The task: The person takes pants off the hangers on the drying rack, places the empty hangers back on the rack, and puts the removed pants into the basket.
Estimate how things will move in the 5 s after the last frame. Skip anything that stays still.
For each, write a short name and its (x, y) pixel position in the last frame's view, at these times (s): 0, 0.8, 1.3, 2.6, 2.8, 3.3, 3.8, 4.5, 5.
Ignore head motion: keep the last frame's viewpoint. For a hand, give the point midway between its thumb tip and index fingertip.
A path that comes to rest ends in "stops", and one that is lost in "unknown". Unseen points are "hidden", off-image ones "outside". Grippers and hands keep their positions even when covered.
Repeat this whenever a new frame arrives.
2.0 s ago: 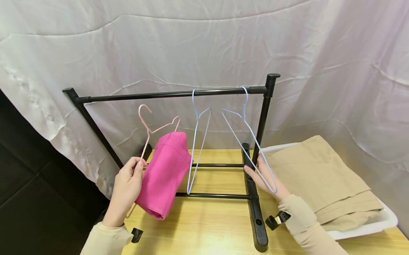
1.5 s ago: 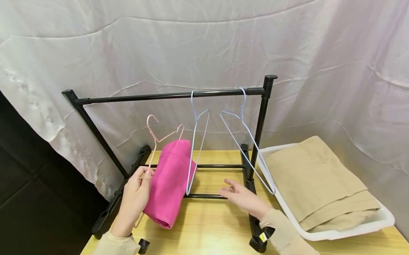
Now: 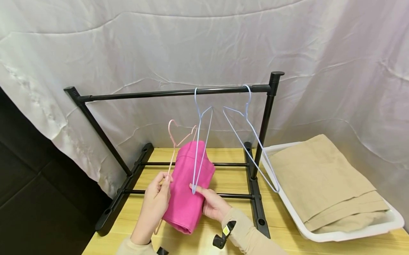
folded bright pink pants: (189, 186) (192, 186) (194, 186) (196, 185) (198, 185) (198, 184) (196, 184) (196, 187) (198, 187)
right hand: (190, 187) (197, 182) (199, 180) (201, 178) (202, 178) (205, 176) (203, 175) (204, 180) (204, 179)

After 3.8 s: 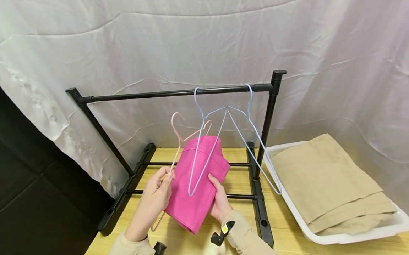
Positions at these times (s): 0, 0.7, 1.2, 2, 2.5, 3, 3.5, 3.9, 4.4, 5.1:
pink wire hanger: (181, 142) (178, 148) (180, 150) (180, 150) (175, 152) (173, 155) (172, 158) (170, 166) (164, 164) (162, 159)
folded bright pink pants: (197, 184) (198, 188) (200, 188) (199, 186) (199, 185) (199, 185) (200, 186) (203, 186) (208, 188) (214, 193)
left hand: (175, 176) (175, 178) (176, 180) (175, 179) (172, 179) (171, 181) (170, 183) (169, 189) (163, 188) (162, 183)
right hand: (205, 175) (206, 180) (206, 179) (207, 177) (210, 176) (211, 176) (212, 176) (215, 175) (218, 178) (223, 182)

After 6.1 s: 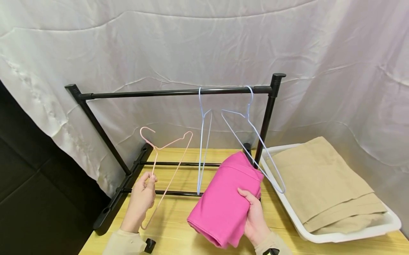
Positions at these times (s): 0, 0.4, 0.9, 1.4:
folded bright pink pants: (227, 200) (234, 204) (245, 209) hidden
right hand: (238, 187) (246, 191) (255, 198) unknown

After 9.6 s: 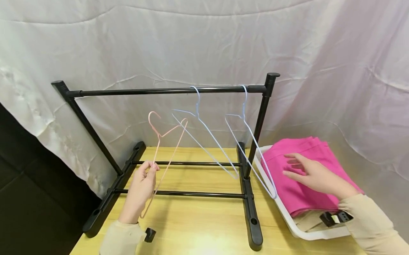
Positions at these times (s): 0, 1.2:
pink wire hanger: (160, 138) (142, 117)
left hand: (159, 166) (144, 146)
right hand: (284, 164) (256, 140)

